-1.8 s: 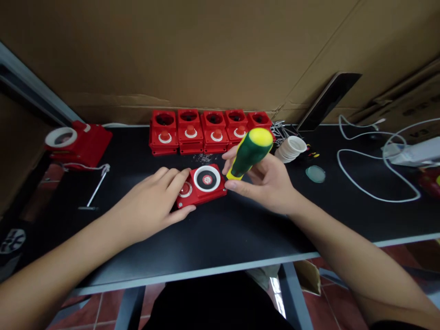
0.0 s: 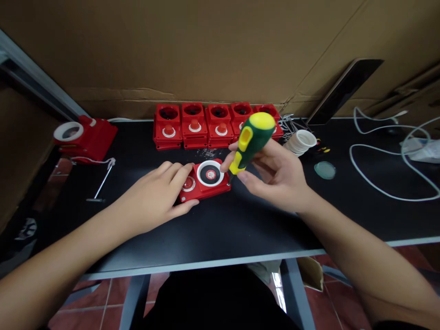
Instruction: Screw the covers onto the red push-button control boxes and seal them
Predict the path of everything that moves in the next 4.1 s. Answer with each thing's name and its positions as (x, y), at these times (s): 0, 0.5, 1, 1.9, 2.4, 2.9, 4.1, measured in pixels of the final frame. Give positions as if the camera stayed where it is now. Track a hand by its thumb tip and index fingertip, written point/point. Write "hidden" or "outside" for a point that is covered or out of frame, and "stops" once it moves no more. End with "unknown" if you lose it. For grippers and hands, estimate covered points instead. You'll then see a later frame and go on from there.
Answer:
green and yellow screwdriver: (247, 148) (243, 158) (256, 161) (253, 153) (244, 154) (256, 166) (270, 138)
right hand: (230, 183)/(231, 159) (229, 187)/(233, 165) (223, 199)/(229, 175) (232, 181)/(231, 168) (231, 181)/(233, 167) (223, 192)/(228, 177) (248, 165)/(243, 155)

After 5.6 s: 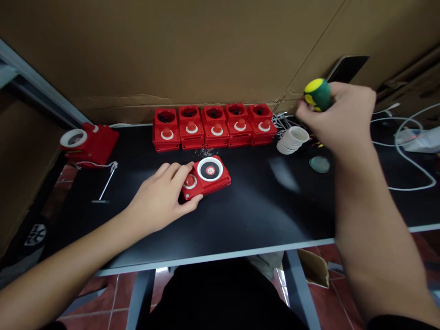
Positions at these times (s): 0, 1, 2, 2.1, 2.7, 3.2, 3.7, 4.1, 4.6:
green and yellow screwdriver: (316, 98) (250, 186) (246, 150) (253, 139) (264, 140) (261, 144) (261, 152) (261, 151) (260, 148)
red push-button control box with cover: (206, 178) (203, 176) (207, 183) (206, 186) (209, 190) stops
left hand: (197, 194)/(191, 167) (189, 192)/(186, 157) (194, 190)/(198, 162) (196, 195)/(195, 167) (199, 205)/(201, 173) stops
right hand: (292, 106)/(305, 113) (247, 190)/(223, 189) (235, 162)/(236, 160) (237, 150)/(238, 150) (245, 150)/(238, 152) (240, 154)/(235, 152) (236, 171)/(232, 164) (237, 169)/(233, 160) (237, 167)/(232, 157)

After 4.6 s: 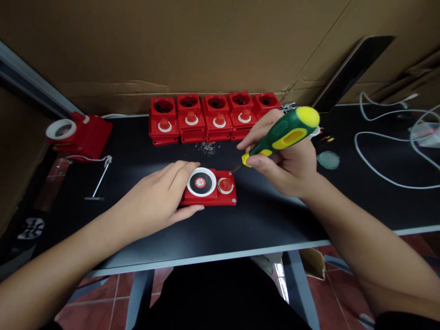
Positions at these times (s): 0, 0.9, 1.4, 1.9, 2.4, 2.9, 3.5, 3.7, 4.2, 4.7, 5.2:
green and yellow screwdriver: (269, 142) (264, 139) (260, 136) (255, 131) (249, 132) (258, 138) (243, 136) (243, 137) (252, 140) (246, 133) (245, 137)
right hand: (242, 164)/(236, 153) (228, 173)/(236, 154) (225, 177)/(236, 150) (226, 169)/(238, 144) (236, 167)/(228, 150) (223, 173)/(235, 152) (236, 165)/(222, 140) (231, 178)/(230, 150) (225, 178)/(240, 160) (231, 168)/(222, 155) (222, 173)/(242, 155)

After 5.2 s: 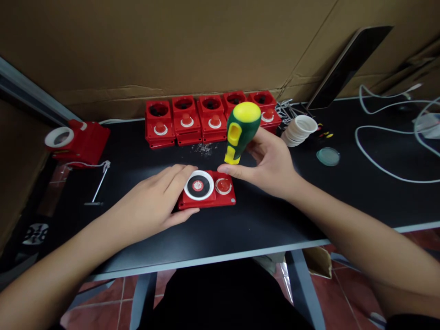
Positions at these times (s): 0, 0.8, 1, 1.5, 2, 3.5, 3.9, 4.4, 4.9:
green and yellow screwdriver: (238, 138) (235, 136) (237, 139) (238, 132) (231, 130) (231, 120) (255, 124) (303, 127) (279, 129)
right hand: (216, 176)/(237, 157) (219, 176)/(221, 151) (220, 177)/(227, 141) (221, 169)/(231, 130) (220, 176)/(224, 144) (229, 150)/(226, 132) (223, 167)/(228, 149) (260, 129)/(242, 145) (236, 144)/(245, 159)

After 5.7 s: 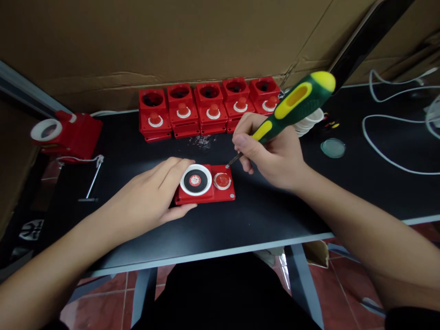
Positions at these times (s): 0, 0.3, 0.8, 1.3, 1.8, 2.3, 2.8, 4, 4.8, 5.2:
green and yellow screwdriver: (279, 118) (278, 138) (300, 104) (277, 118) (276, 132) (274, 122) (260, 112) (279, 126) (271, 115) (274, 119)
left hand: (192, 200)/(196, 171) (193, 201)/(196, 171) (192, 200)/(196, 171) (199, 208)/(198, 172) (200, 210)/(203, 170) (201, 210)/(205, 171) (202, 207)/(204, 171) (201, 202)/(201, 164) stops
right hand: (229, 146)/(240, 153) (222, 173)/(233, 159) (230, 144)/(248, 127) (220, 153)/(242, 142) (224, 163)/(244, 161) (246, 137)/(246, 130) (227, 169)/(230, 128) (225, 175)/(223, 145) (226, 172)/(236, 146) (224, 175)/(233, 145)

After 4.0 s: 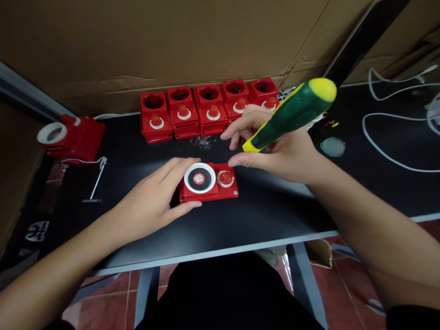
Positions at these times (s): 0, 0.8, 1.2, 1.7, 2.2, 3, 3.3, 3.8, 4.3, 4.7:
green and yellow screwdriver: (277, 126) (269, 115) (272, 120) (260, 115) (259, 110) (263, 108) (262, 112) (264, 115) (252, 109) (259, 117)
right hand: (226, 175)/(223, 146) (226, 172)/(236, 146) (225, 174)/(233, 145) (228, 163)/(227, 141) (238, 154)/(223, 111) (232, 144)/(228, 128) (231, 156)/(231, 137) (225, 167)/(232, 144) (231, 158)/(226, 133) (226, 166)/(234, 141)

